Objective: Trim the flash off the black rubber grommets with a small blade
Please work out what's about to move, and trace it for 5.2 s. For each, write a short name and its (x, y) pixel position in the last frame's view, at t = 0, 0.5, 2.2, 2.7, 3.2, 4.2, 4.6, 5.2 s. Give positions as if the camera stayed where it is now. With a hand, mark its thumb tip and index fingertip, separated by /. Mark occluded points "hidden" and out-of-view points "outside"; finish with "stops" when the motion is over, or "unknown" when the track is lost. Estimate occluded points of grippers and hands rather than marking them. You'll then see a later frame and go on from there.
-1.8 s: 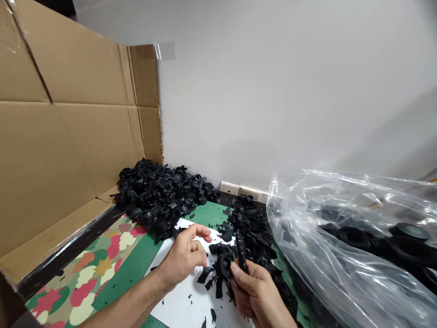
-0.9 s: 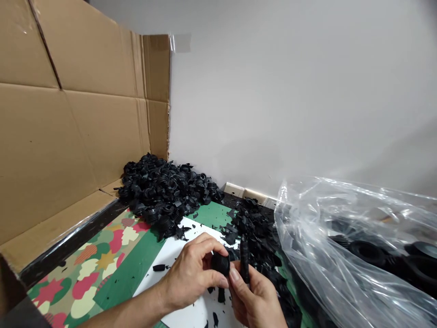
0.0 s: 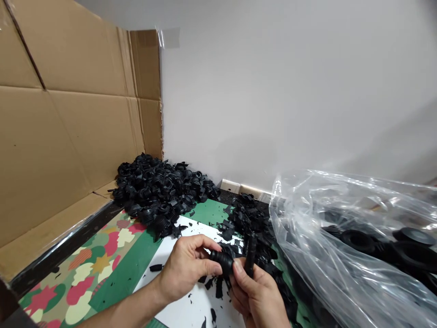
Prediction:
black ribbed rubber grommet: (223, 261) (223, 264) (216, 263) (225, 283) (221, 267) (218, 263) (218, 263) (217, 257)
black-handled trimming blade: (249, 259) (248, 255) (274, 269) (282, 288) (285, 259) (240, 263) (242, 260) (248, 260)
left hand: (224, 271)/(221, 252) (225, 266)/(219, 254) (217, 269)/(218, 271) (223, 281)/(225, 287) (219, 269)/(220, 272) (215, 262)/(211, 268) (216, 261)/(211, 264) (213, 236)/(207, 251)
right hand: (234, 257)/(237, 273) (234, 256)/(237, 274) (244, 262)/(249, 261) (250, 265)/(250, 271) (262, 251)/(257, 257) (224, 260)/(223, 269) (227, 258)/(229, 271) (224, 260)/(223, 260)

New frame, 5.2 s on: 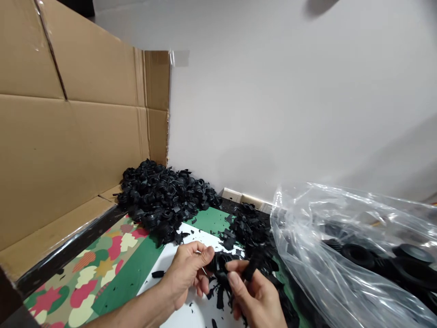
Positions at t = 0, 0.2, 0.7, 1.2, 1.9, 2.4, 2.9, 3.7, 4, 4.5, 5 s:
black ribbed rubber grommet: (220, 264) (220, 268) (222, 268) (223, 267) (223, 266) (219, 268) (221, 279) (221, 272) (221, 271) (220, 272) (221, 277)
black-handled trimming blade: (251, 269) (245, 270) (251, 269) (253, 269) (291, 277) (275, 282) (298, 289) (277, 273) (287, 282) (275, 285) (301, 295)
left hand: (217, 243)/(210, 258) (217, 242)/(213, 268) (226, 284)/(231, 262) (223, 273)/(226, 258) (215, 268)/(218, 268) (217, 268)/(221, 272) (221, 282)/(225, 283) (219, 277)/(224, 275) (218, 271)/(224, 274) (218, 275)/(224, 278) (220, 283)/(226, 284)
right hand: (227, 268)/(225, 268) (219, 272)/(220, 281) (231, 266)/(232, 284) (235, 264)/(237, 284) (268, 263)/(252, 253) (243, 272)/(241, 267) (262, 266)/(261, 267) (254, 266)/(244, 274) (258, 272)/(250, 269) (247, 277)/(240, 273) (260, 270)/(255, 267)

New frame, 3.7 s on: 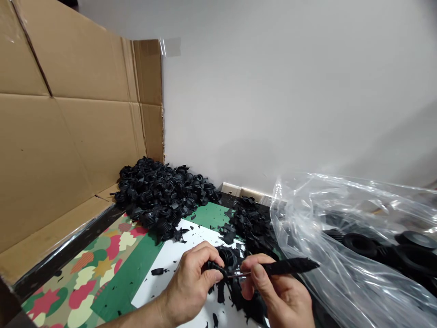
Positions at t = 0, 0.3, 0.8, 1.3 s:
black-handled trimming blade: (277, 268) (287, 277) (275, 280) (302, 289)
right hand: (253, 262)/(243, 269) (257, 267)/(249, 264) (246, 273)/(239, 268) (260, 266)/(254, 262)

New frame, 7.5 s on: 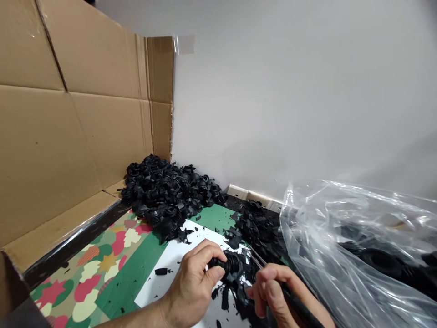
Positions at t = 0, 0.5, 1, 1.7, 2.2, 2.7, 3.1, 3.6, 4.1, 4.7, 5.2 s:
black ribbed rubber grommet: (225, 265) (226, 265) (225, 267) (223, 268) (223, 270) (226, 278) (224, 272) (222, 274) (225, 280) (224, 272) (224, 273)
black-handled trimming blade: hidden hidden hidden (283, 293) (281, 291) (300, 308) (296, 286) (284, 292) (319, 304) (297, 286) (266, 273)
left hand: (220, 268)/(229, 267) (221, 266)/(228, 264) (222, 267)/(228, 268) (223, 267)/(228, 271) (223, 270)/(228, 273) (226, 279)/(232, 283) (225, 275)/(231, 275) (223, 279)/(230, 280) (224, 285)/(233, 285) (224, 276)/(230, 272) (224, 278)/(230, 274)

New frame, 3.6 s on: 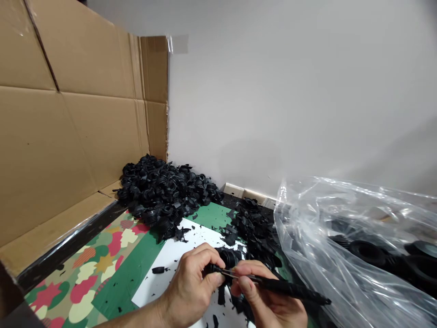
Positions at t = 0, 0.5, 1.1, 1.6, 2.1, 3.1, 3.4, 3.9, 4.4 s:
black ribbed rubber grommet: (218, 271) (221, 276) (220, 268) (219, 269) (223, 273) (222, 270) (221, 270) (226, 281) (227, 270)
black-handled trimming blade: (277, 285) (309, 295) (289, 279) (259, 268) (235, 281) (265, 271) (256, 275) (237, 289) (280, 278)
left hand: (219, 275)/(225, 276) (220, 281)/(228, 281) (220, 272)/(225, 268) (220, 274)/(225, 270) (226, 272)/(225, 283) (221, 276)/(225, 270) (220, 275)/(225, 274) (219, 273)/(226, 289) (224, 277)/(228, 270)
right hand: (244, 278)/(240, 273) (262, 266)/(259, 265) (258, 267)/(251, 266) (236, 271)/(231, 273) (233, 277)/(227, 288) (236, 267)/(233, 278) (232, 270)/(229, 283) (233, 282)/(226, 291) (248, 260)/(249, 276)

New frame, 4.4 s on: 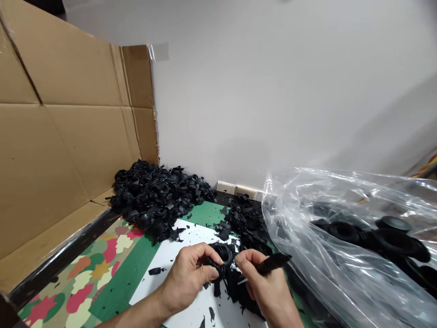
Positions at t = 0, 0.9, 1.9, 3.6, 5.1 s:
black-handled trimming blade: (268, 266) (253, 276) (251, 274) hidden (297, 269)
left hand: (216, 271)/(220, 264) (214, 273)/(217, 257) (215, 273)/(213, 253) (210, 265)/(209, 256) (212, 269)/(212, 260)
right hand: (239, 253)/(241, 268) (218, 263)/(222, 277) (222, 260)/(224, 273) unknown

